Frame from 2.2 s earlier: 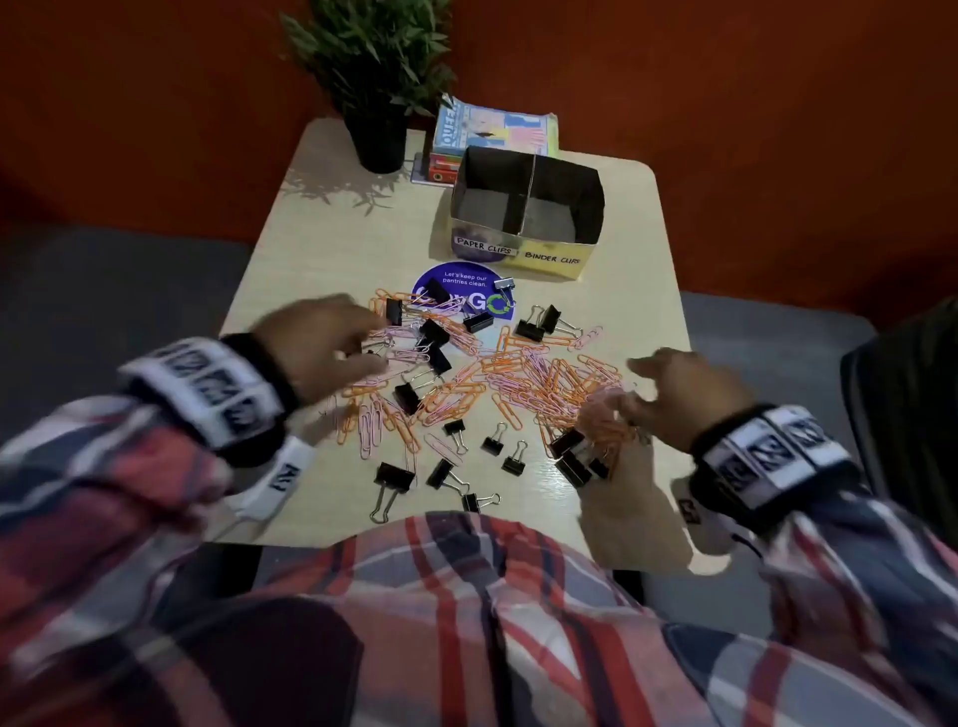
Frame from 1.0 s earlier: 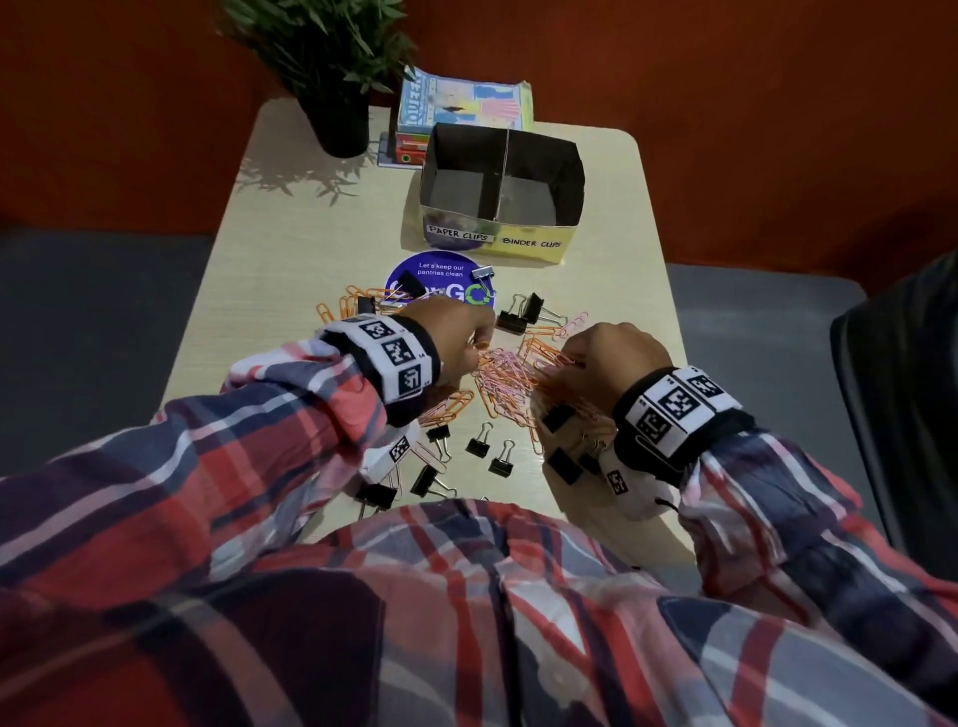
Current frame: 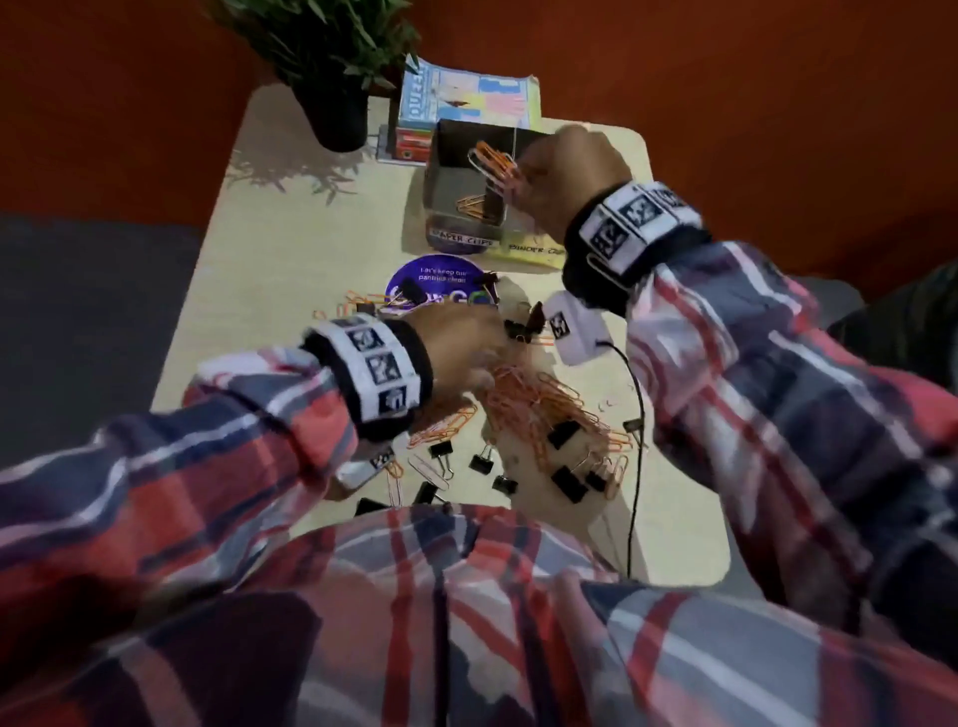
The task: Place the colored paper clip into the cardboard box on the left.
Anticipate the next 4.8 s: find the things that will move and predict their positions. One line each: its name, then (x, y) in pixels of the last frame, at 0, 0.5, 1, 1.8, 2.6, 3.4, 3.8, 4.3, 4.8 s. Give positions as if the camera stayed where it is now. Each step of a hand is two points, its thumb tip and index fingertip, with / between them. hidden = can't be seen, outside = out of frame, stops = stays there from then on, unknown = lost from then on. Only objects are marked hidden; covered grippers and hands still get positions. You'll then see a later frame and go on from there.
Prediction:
bunch of orange and pink paper clips: (494, 162) (442, 193) (478, 211) hidden hidden hidden hidden hidden hidden
bunch of pink paper clips: hidden hidden (519, 384) (485, 156) (476, 212) hidden hidden hidden hidden
bunch of orange paper clips: hidden hidden hidden hidden (507, 367) (469, 225) (449, 150) hidden hidden
left hand: (497, 373)/(509, 351) (486, 414)/(486, 408) (480, 383)/(521, 367) (468, 162)/(463, 152) (461, 434)/(459, 392) (445, 396)/(448, 385) (464, 430)/(482, 386) (481, 416)/(508, 375) (497, 423)/(510, 395)
right hand: (506, 184)/(511, 195) (462, 187)/(463, 175) (586, 285)/(590, 289) (506, 382)/(510, 375) (505, 369)/(518, 362) (502, 344)/(499, 347) (477, 155)/(464, 150) (542, 235)/(552, 248) (576, 449)/(568, 416)

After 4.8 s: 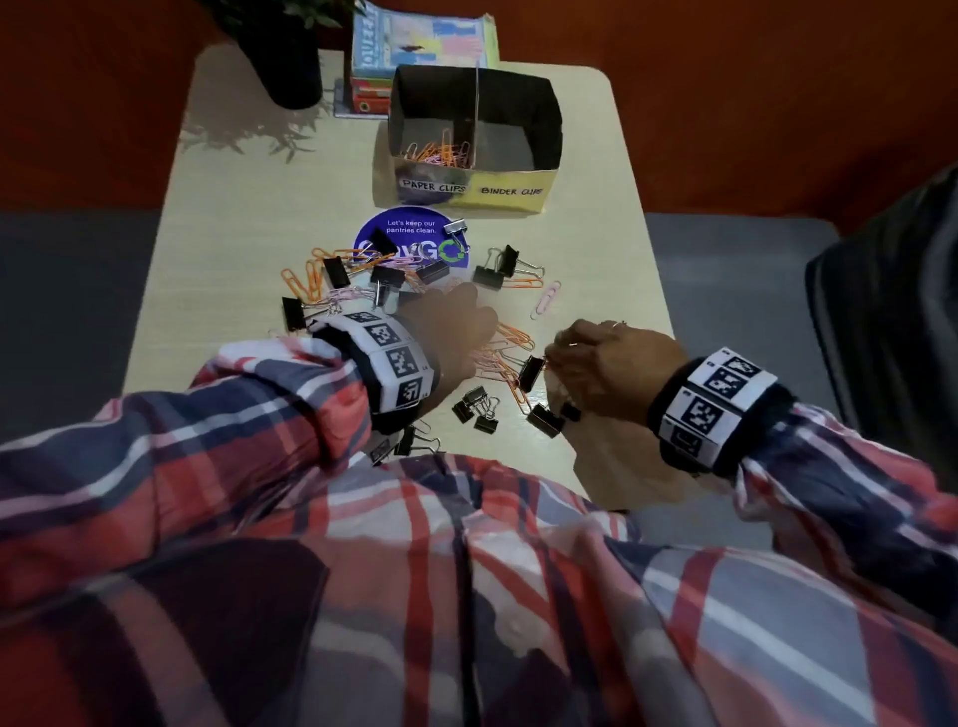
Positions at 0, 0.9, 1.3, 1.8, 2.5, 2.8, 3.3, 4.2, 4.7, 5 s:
bunch of pink paper clips: hidden (467, 209) (461, 110) hidden hidden hidden hidden hidden hidden hidden
bunch of pink and orange paper clips: hidden hidden hidden hidden hidden hidden (506, 328) (485, 314) (482, 252) (480, 211)
black binder clip: (507, 261) (507, 261) (507, 261) (507, 261) (507, 261) (523, 237) (532, 234) stops
black binder clip: (488, 277) (488, 277) (488, 277) (488, 277) (488, 277) (489, 269) (492, 255) stops
left hand: (474, 367)/(485, 338) (472, 224)/(466, 218) (446, 124)/(453, 123) (454, 293)/(458, 270) (485, 344)/(481, 326) (482, 350)/(520, 285) (482, 341)/(503, 309) (462, 319)/(479, 298) (481, 309)/(481, 292) (473, 220)/(478, 218)
right hand: (552, 383)/(545, 357) (505, 319)/(517, 317) (488, 320)/(509, 327) (510, 310)/(529, 309) (416, 94)/(420, 95) (472, 92)/(468, 96) (558, 366)/(536, 322) (531, 323)/(545, 312) (523, 343)/(516, 337) (531, 326)/(530, 328)

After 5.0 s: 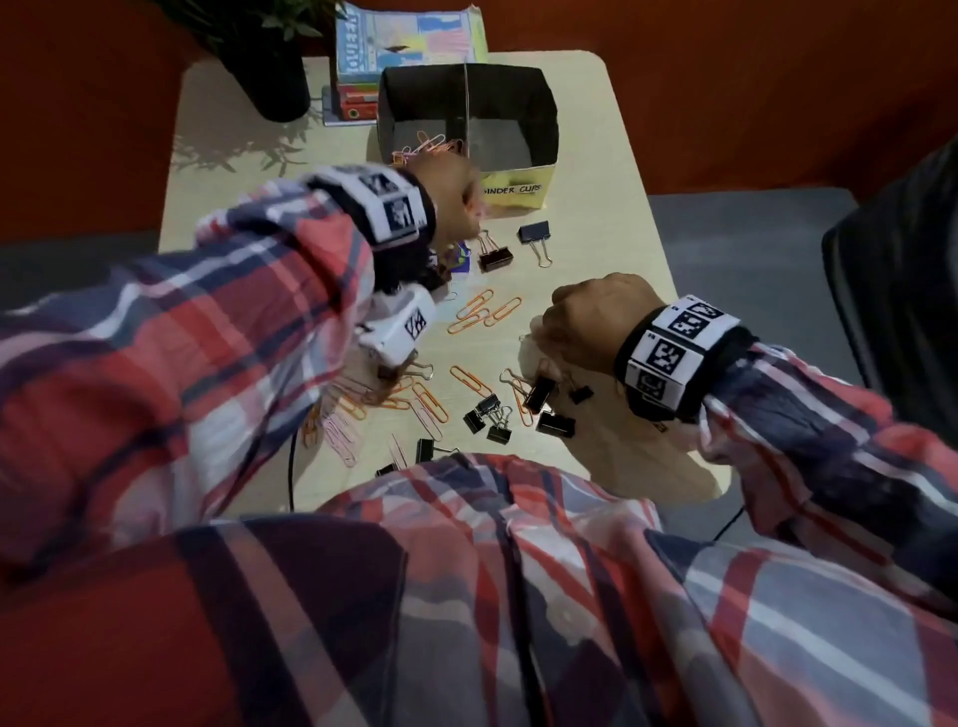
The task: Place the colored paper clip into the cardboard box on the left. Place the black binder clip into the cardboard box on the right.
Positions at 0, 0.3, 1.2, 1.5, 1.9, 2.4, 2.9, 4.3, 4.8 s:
bunch of pink and orange paper clips: (477, 214) (460, 121) hidden hidden hidden hidden hidden hidden hidden
bunch of orange paper clips: hidden hidden hidden hidden (458, 338) (473, 343) (456, 334) (490, 294) hidden
black binder clip: (494, 259) (494, 259) (494, 259) (490, 229) stops
black binder clip: (434, 278) (434, 278) (434, 278) (434, 278) (434, 278) (434, 279) (478, 295) stops
left hand: (471, 224)/(476, 222) (431, 136)/(429, 137) (429, 404)/(439, 382) (443, 400)/(458, 357) (442, 346)/(415, 288) (438, 350)/(406, 293) (450, 352)/(442, 313) (377, 114)/(386, 112) (283, 362)/(288, 321)
right hand: (538, 329)/(537, 330) (550, 342)/(540, 335) (512, 304)/(527, 294) (499, 382)/(459, 310) (457, 349)/(471, 326) (487, 351)/(488, 334) (479, 337)/(480, 332) (501, 299)/(507, 308) (393, 118)/(400, 111)

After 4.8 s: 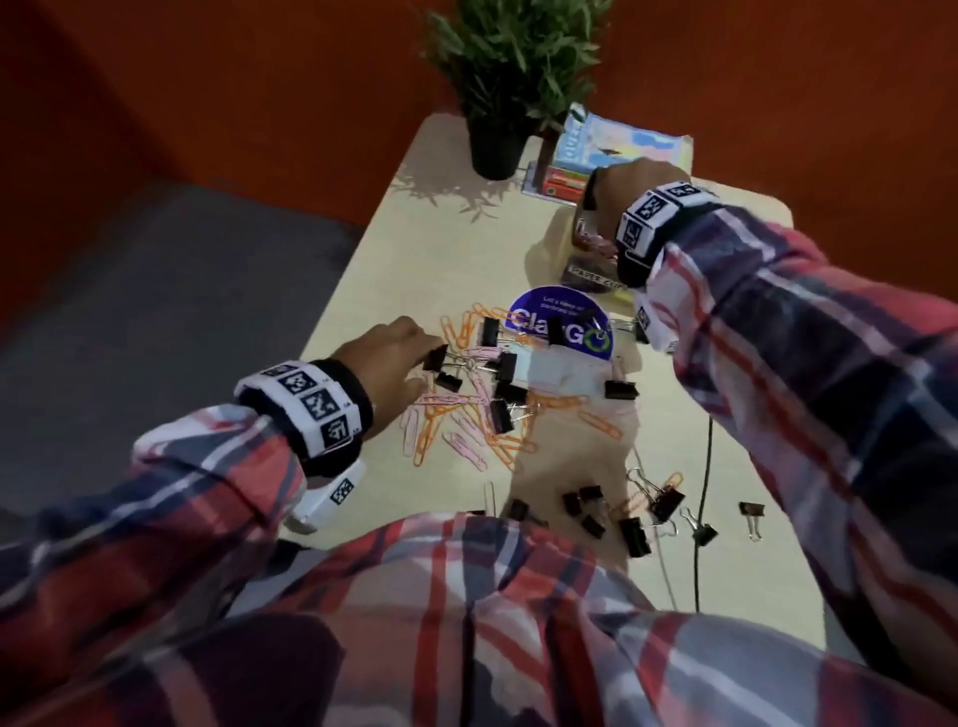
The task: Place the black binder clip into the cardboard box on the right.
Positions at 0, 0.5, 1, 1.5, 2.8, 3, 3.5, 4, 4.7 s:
black binder clip: (434, 357) (451, 346) (453, 340) (471, 294) (475, 278) stops
black binder clip: (489, 331) (484, 354) (477, 376) (504, 376) (504, 376) (495, 364) (472, 336) stops
black binder clip: (510, 393) (510, 393) (510, 393) (510, 393) (510, 393) (510, 393) (518, 406) (515, 410) (498, 422)
black binder clip: (501, 415) (501, 415) (501, 415) (501, 415) (501, 415) (501, 415) (495, 433) (493, 442) (489, 444)
left hand: (426, 381)/(440, 346) (455, 360)/(467, 346) (460, 357)/(467, 340) (480, 283)/(481, 275) (464, 389)/(492, 352) (495, 395)/(526, 379) (478, 319)/(489, 303) (425, 368)/(456, 344) (449, 445)/(458, 376)
right hand: (599, 212)/(603, 206) (502, 352)/(483, 343) (554, 371)/(542, 345) (577, 373)/(570, 373) (582, 431)/(558, 403) (528, 441)/(528, 408) (521, 431)/(516, 349) (545, 461)/(539, 397) (506, 455)/(541, 412)

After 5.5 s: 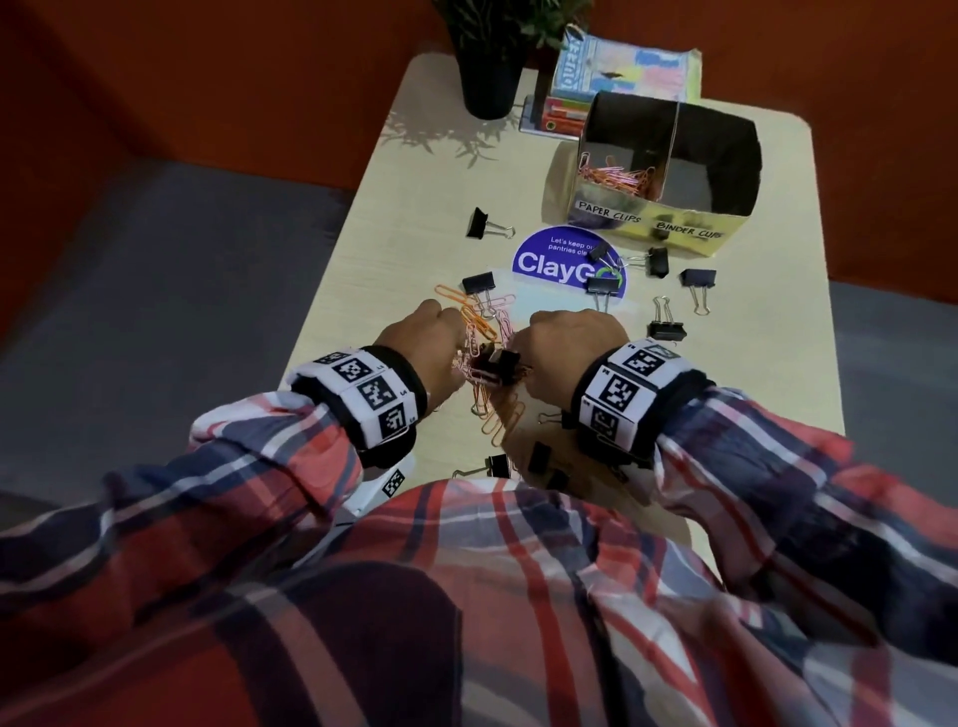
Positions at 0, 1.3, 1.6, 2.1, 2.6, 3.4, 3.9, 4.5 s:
bunch of orange and pink paper clips: hidden hidden (472, 315) (486, 338) (494, 348) (612, 156) (623, 176) hidden
black binder clip: (501, 360) (552, 382) stops
black binder clip: (491, 370) (492, 401) stops
left hand: (463, 370)/(459, 343) (467, 339)/(483, 329) (459, 349)/(477, 335) (473, 355)/(494, 326) (472, 353)/(506, 330) (601, 184)/(602, 170) (624, 150)/(630, 133) (484, 335)/(500, 304)
right hand: (529, 367)/(515, 353) (644, 135)/(621, 143) (630, 166)/(615, 157) (612, 332)/(596, 316) (567, 377)/(549, 350) (576, 376)/(576, 356) (568, 380)/(577, 353) (583, 363)/(573, 358)

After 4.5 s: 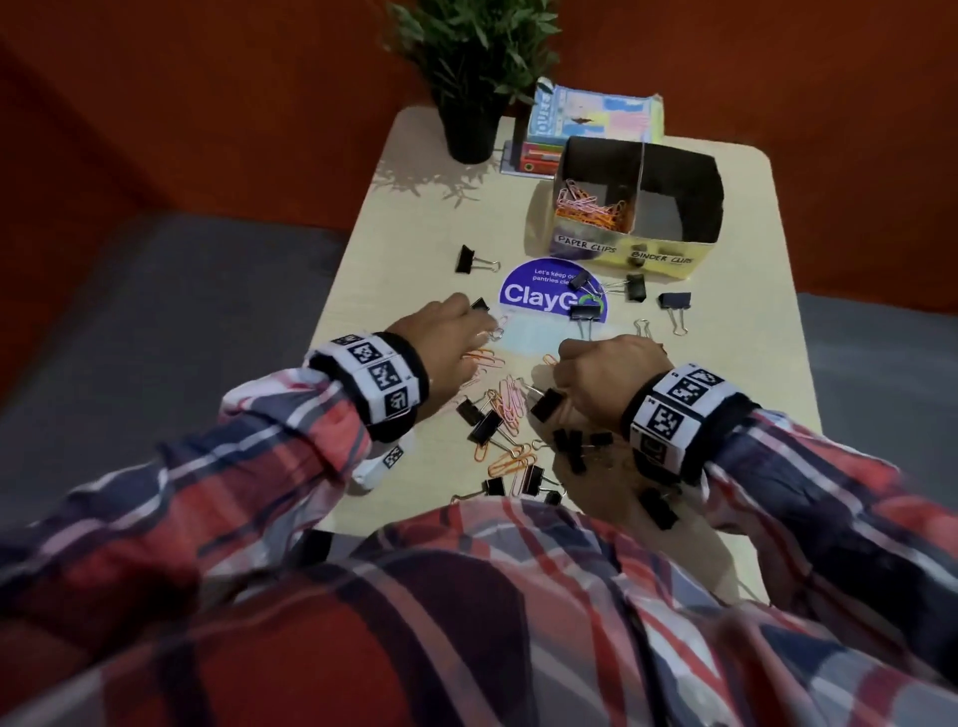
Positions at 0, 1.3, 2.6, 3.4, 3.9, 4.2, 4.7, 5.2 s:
bunch of pink paper clips: (509, 403) (523, 376) (513, 316) (559, 245) (590, 196) hidden hidden hidden
black binder clip: (479, 306) (481, 287) (481, 287) (481, 287) (481, 287) hidden hidden hidden
black binder clip: (546, 405) (546, 405) (531, 344) (541, 343) stops
left hand: (476, 363)/(490, 334) (522, 421)/(517, 358) (508, 328)/(506, 322) (607, 195)/(603, 193) (496, 369)/(483, 338) (495, 358)/(495, 335) (500, 338)/(505, 333) (496, 351)/(498, 345)
right hand: (570, 386)/(561, 382) (572, 402)/(566, 354) (593, 358)/(589, 352) (578, 358)/(592, 364) (603, 301)/(606, 318) (591, 151)/(585, 165) (642, 303)/(644, 314) (637, 440)/(638, 431)

